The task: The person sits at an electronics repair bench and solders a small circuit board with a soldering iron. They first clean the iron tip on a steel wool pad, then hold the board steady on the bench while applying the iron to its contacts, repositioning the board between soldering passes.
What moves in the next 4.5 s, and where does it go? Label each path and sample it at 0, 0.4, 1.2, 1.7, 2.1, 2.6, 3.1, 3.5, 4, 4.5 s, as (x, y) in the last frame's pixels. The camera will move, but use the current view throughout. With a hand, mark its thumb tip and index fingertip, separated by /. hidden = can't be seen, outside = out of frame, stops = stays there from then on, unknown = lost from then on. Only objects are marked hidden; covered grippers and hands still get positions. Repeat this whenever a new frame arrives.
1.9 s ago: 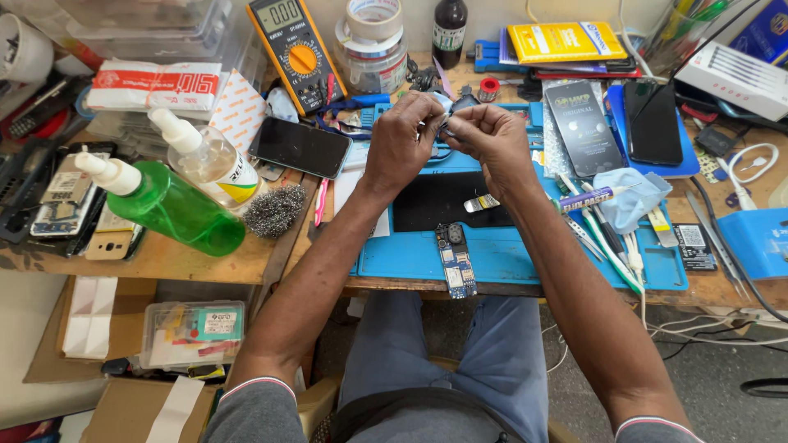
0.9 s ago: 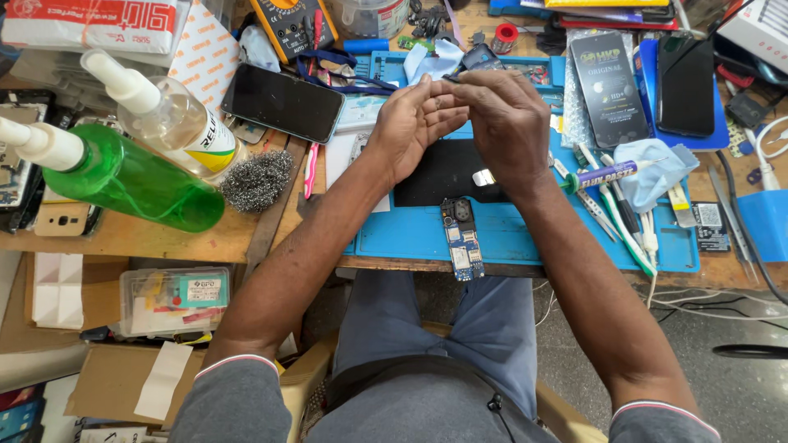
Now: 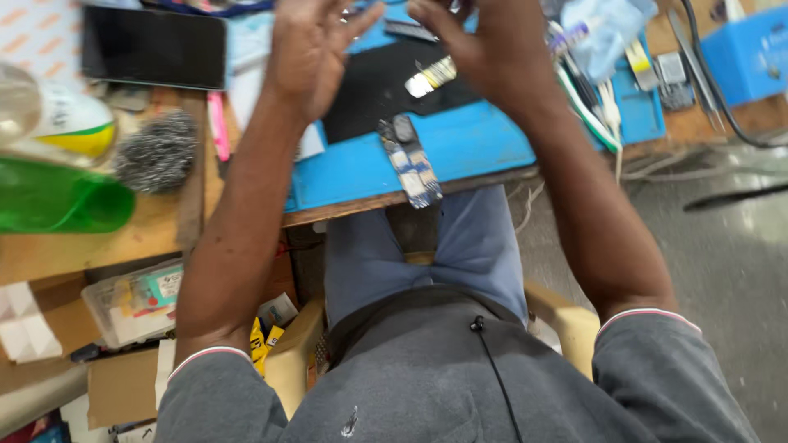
tiny silver connector: (414, 79) (491, 148) stops
flux paste syringe with green plunger: (566, 39) (566, 39) (534, 59) (597, 120) (577, 123) (573, 125) (570, 128) (566, 134) (575, 129) (572, 129)
left hand: outside (440, 130)/(443, 113) (374, 151)/(368, 132) (454, 203)/(452, 164) (488, 224)/(483, 167) (492, 221)/(489, 162) stops
right hand: (420, 19)/(430, 14) (494, 143)/(501, 142) (538, 55)/(529, 49) (594, 113)/(719, 92) (581, 119)/(686, 103) (579, 123)/(683, 108) (574, 126)/(681, 110) (558, 139)/(664, 118) (579, 127)/(691, 113) (573, 129)/(682, 116)

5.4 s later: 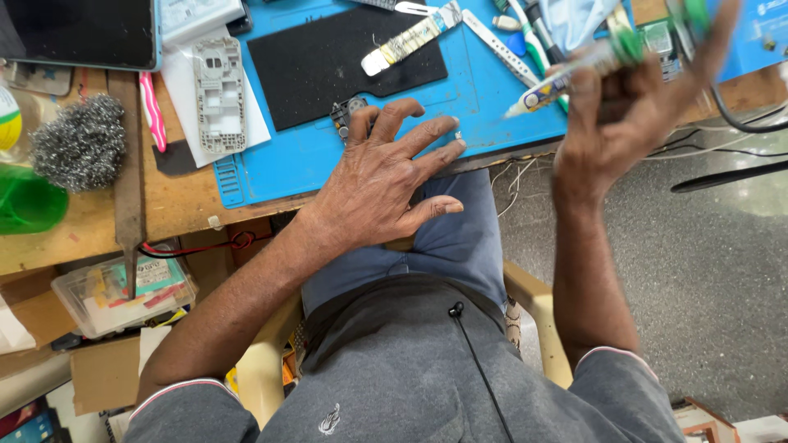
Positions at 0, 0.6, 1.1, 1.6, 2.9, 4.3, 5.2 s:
flux paste syringe with green plunger: (569, 76) (480, 64) stops
yellow-handled soldering iron: hidden hidden hidden hidden (690, 149) (680, 204) (680, 167)
left hand: (461, 213)/(455, 144) (354, 138)/(343, 132) (330, 160)/(325, 155) (401, 164)/(394, 151) (446, 154)/(443, 131) (430, 154)/(434, 132) (440, 169)/(442, 145)
right hand: (567, 69)/(671, 17) (471, 146)/(469, 130) unknown

